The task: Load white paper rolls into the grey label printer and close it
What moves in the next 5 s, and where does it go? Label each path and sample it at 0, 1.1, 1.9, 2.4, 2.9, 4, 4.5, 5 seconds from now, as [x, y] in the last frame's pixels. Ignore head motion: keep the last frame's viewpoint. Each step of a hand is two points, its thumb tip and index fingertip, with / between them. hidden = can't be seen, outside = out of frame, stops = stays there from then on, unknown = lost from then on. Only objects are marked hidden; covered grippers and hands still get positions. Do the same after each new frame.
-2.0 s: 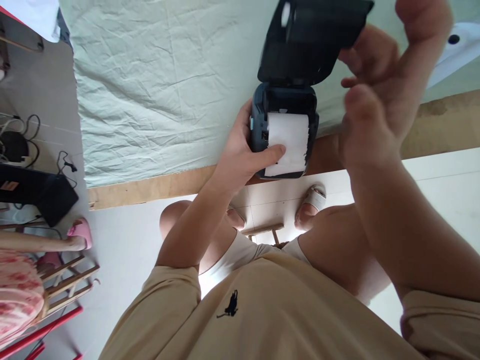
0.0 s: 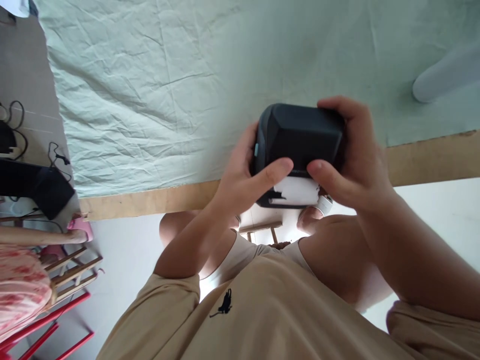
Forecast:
grey label printer: [297, 153] [295, 140] [295, 141] [298, 146] [289, 141] stops
thin white paper roll with wide black core: hidden hidden [301, 144] [302, 146] [467, 75] [364, 103] stops
thick white paper roll with small core: [449, 73] [449, 73] [449, 73] [449, 73] [449, 73] [449, 73] [455, 77] [463, 75]
right hand: [299, 175]/[309, 107] [304, 160]/[306, 91] unknown

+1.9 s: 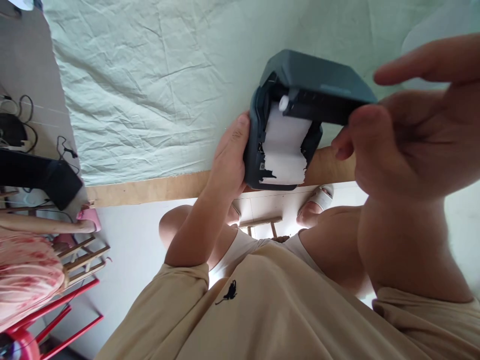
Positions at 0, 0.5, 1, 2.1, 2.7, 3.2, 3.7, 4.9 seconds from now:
thin white paper roll with wide black core: [287, 132] [292, 136] [446, 62] [351, 92] stops
thick white paper roll with small core: [443, 30] [443, 30] [443, 30] [443, 30] [439, 65] [445, 61] hidden [289, 146]
left hand: [232, 96]/[265, 125] [250, 106]/[267, 128] [232, 114]/[253, 128] [240, 107]/[259, 122] [232, 113]/[257, 125] [234, 113]/[250, 129] [236, 103]/[257, 123] [281, 158]/[264, 111]

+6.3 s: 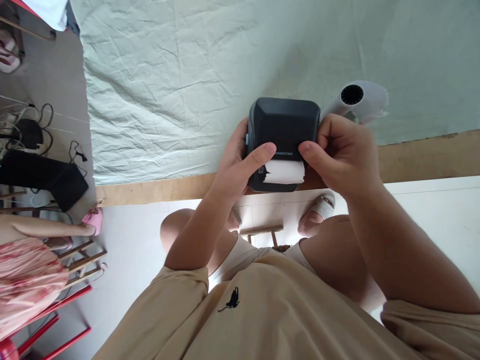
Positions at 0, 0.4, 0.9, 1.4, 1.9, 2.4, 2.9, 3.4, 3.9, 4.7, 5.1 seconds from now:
thick white paper roll with small core: hidden hidden hidden [282, 136] [287, 147] [471, 60] [412, 81] [417, 69] stops
left hand: [283, 126]/[274, 124] [278, 125]/[274, 123] [238, 115]/[251, 138] [241, 118]/[257, 136] [248, 117]/[265, 141] [252, 118]/[259, 137] [245, 121]/[253, 138] [240, 118]/[258, 134] [239, 119]/[255, 137] [242, 117]/[261, 135] [251, 109]/[268, 133]
right hand: [290, 141]/[327, 154] [288, 143]/[325, 150] [290, 159]/[315, 151] [321, 111]/[332, 124] [293, 153]/[283, 135] [444, 47]/[461, 42] [364, 95]/[398, 61] [355, 112]/[379, 58] [325, 124]/[338, 86] [321, 130]/[335, 101] [328, 123]/[334, 93]

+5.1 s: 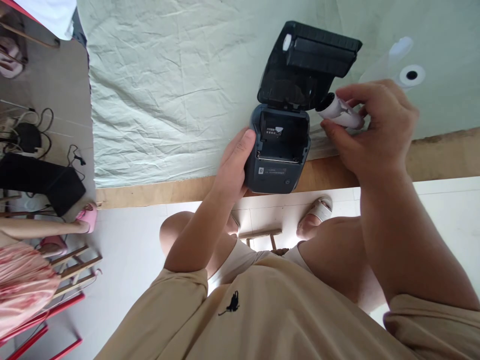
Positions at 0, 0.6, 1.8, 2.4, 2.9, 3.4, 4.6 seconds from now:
thin white paper roll with wide black core: [340, 111] [293, 129] [280, 148] hidden hidden hidden [394, 80]
left hand: [250, 115]/[266, 137] [264, 128]/[274, 137] [277, 156]/[266, 126] [269, 154]/[267, 123] [258, 127]/[272, 121] [238, 119]/[258, 141] [244, 121]/[271, 136]
right hand: [322, 128]/[326, 101] [282, 134]/[288, 135] [307, 145]/[345, 58] [290, 151]/[286, 110] [287, 154]/[288, 107] [282, 167]/[294, 107] [359, 96]/[350, 79]

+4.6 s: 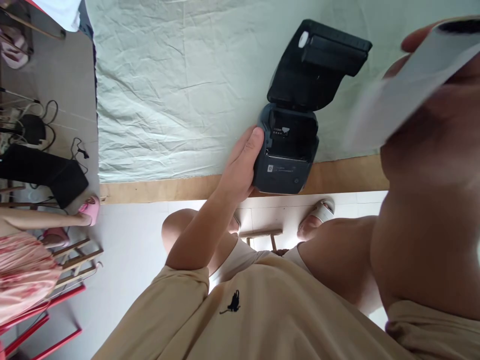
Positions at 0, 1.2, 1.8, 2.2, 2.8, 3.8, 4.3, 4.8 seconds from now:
thin white paper roll with wide black core: [416, 80] [341, 109] [343, 112] stops
thick white paper roll with small core: [413, 85] [413, 85] [413, 85] [413, 85] [400, 91] [331, 122] [290, 149] [291, 148]
left hand: [253, 119]/[279, 136] [255, 119]/[277, 134] [260, 123]/[279, 135] [260, 119]/[276, 136] [257, 116]/[274, 136] [280, 133]/[277, 132] [271, 127]/[278, 136] [287, 164]/[272, 124]
right hand: [377, 96]/[367, 78] [325, 130]/[327, 95] [321, 131]/[341, 90] [402, 86]/[445, 58] [358, 109]/[395, 67] [318, 127]/[312, 111] [293, 153]/[287, 163] [323, 130]/[344, 70]

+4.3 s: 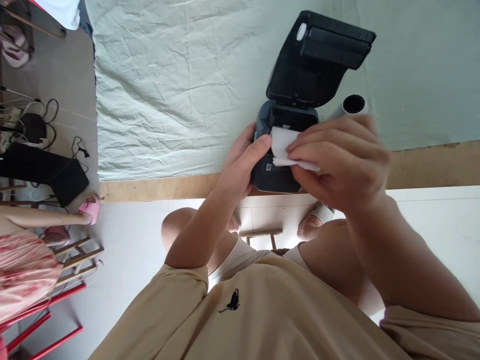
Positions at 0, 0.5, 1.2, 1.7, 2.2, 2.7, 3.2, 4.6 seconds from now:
thin white paper roll with wide black core: [346, 111] [346, 111] [346, 111] [346, 111] [346, 111] [346, 111] [346, 111] [303, 132]
thick white paper roll with small core: [291, 146] [291, 145] hidden hidden hidden [293, 145] hidden [416, 95]
left hand: [271, 124]/[279, 134] [288, 162]/[273, 122] [289, 124]/[282, 129] [261, 118]/[282, 126] [251, 116]/[262, 138] [255, 114]/[270, 140] [256, 116]/[260, 139] [283, 126]/[279, 134]
right hand: [293, 151]/[288, 161] [325, 128]/[347, 65] [298, 145]/[328, 169] [296, 149]/[320, 165] [296, 158]/[331, 154] [296, 142]/[292, 134] unknown

